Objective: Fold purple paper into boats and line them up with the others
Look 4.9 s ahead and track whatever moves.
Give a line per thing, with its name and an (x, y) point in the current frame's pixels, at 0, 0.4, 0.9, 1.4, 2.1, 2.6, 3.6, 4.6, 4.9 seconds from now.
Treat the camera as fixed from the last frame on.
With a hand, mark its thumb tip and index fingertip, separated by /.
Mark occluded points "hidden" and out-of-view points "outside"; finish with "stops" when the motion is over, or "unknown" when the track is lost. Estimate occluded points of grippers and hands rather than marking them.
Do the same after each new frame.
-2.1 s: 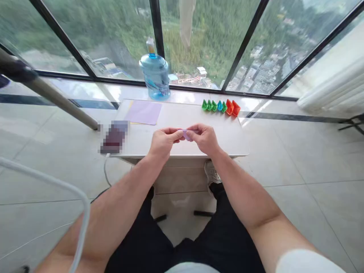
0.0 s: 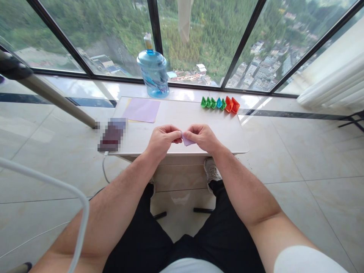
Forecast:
purple origami paper boat: (187, 140) (188, 141) (186, 142) (182, 131) (186, 131) (186, 132) (186, 133) stops
left hand: (183, 134)/(181, 136) (184, 134)/(182, 137) (183, 136)/(180, 137) (179, 131)/(181, 128) (184, 128)/(180, 133) stops
right hand: (182, 133)/(187, 138) (181, 136)/(186, 139) (181, 136)/(185, 139) (184, 132)/(183, 131) (183, 132)/(184, 132) (183, 132)/(186, 135) (188, 129)/(184, 131) (183, 129)/(183, 128) (183, 129)/(183, 131)

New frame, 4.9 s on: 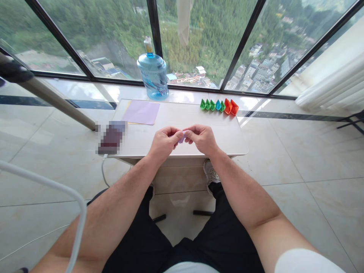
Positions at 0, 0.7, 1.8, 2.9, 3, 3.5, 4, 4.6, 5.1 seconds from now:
left hand: (185, 132)/(181, 136) (187, 134)/(183, 135) (184, 133)/(188, 138) (185, 138)/(185, 130) (185, 137)/(185, 130) (186, 134)/(184, 129) (183, 133)/(182, 129) (185, 132)/(180, 125) (189, 135)/(181, 134)

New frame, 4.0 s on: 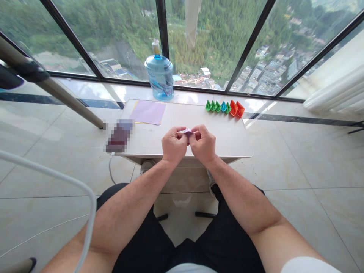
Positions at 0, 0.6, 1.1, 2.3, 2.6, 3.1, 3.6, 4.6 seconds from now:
purple origami paper boat: (188, 134) (187, 132) (187, 134) (187, 136) (186, 135) (186, 135) (183, 140) (191, 132)
left hand: (189, 134)/(187, 129) (192, 133)/(186, 126) (195, 135)/(187, 135) (193, 134)/(188, 134) (190, 134)/(187, 132) (187, 134)/(183, 135) (186, 136)/(183, 139) (193, 131)/(191, 131)
right hand: (191, 134)/(191, 133) (192, 134)/(190, 134) (189, 134)/(190, 135) (189, 139)/(190, 133) (187, 138)/(190, 135) (186, 141)/(187, 135) (186, 141)/(181, 138) (194, 132)/(192, 124)

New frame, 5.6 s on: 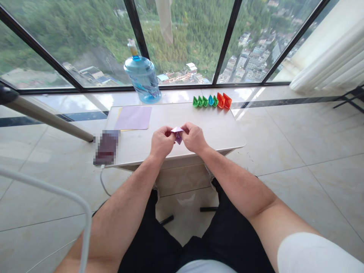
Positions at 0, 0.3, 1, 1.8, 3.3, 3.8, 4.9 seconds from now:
purple origami paper boat: (178, 134) (178, 133) (177, 135) (180, 136) (172, 126) (175, 128) (177, 131)
left hand: (178, 132)/(177, 133) (178, 131)/(178, 133) (179, 132)/(174, 131) (179, 138)/(180, 138) (172, 124)/(169, 123) (172, 129)/(171, 124) (174, 133)/(173, 128)
right hand: (180, 131)/(180, 133) (180, 130)/(180, 133) (181, 132)/(178, 135) (182, 135)/(181, 136) (176, 129)/(176, 125) (180, 130)/(179, 128) (182, 133)/(180, 131)

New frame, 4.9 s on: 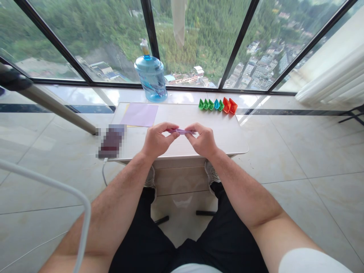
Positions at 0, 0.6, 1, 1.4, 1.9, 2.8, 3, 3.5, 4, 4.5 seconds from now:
left hand: (179, 133)/(178, 128) (178, 131)/(178, 130) (182, 132)/(181, 131) (184, 132)/(179, 130) (182, 131)/(177, 131) (181, 132)/(177, 133) (179, 130)/(178, 128) (183, 129)/(181, 128) (184, 130)/(186, 131) (190, 136)/(192, 131)
right hand: (187, 134)/(184, 132) (184, 133)/(183, 132) (183, 133)/(182, 133) (183, 133)/(183, 131) (179, 133)/(183, 135) (180, 133)/(185, 138) (181, 129)/(188, 138) (180, 133)/(184, 132) (183, 134)/(181, 131) (187, 131)/(186, 133)

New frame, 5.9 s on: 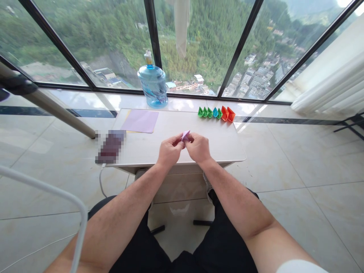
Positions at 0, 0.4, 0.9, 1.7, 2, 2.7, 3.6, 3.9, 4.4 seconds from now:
purple origami paper boat: (185, 136) (183, 137) (182, 134) (185, 138) (184, 137) (185, 137) (177, 132) (180, 132) (193, 118)
left hand: (187, 142)/(186, 133) (184, 138)/(184, 135) (183, 141)/(180, 134) (187, 138)/(185, 137) (185, 138)/(183, 135) (186, 139)/(184, 136) (175, 131)/(174, 132) (179, 132)/(178, 133) (184, 139)/(184, 138)
right hand: (185, 140)/(183, 141) (184, 139)/(185, 138) (183, 138)/(185, 137) (186, 137)/(186, 139) (186, 138)/(186, 140) (185, 140)/(185, 143) (181, 143)/(179, 139) (184, 143)/(181, 147) (194, 124)/(193, 128)

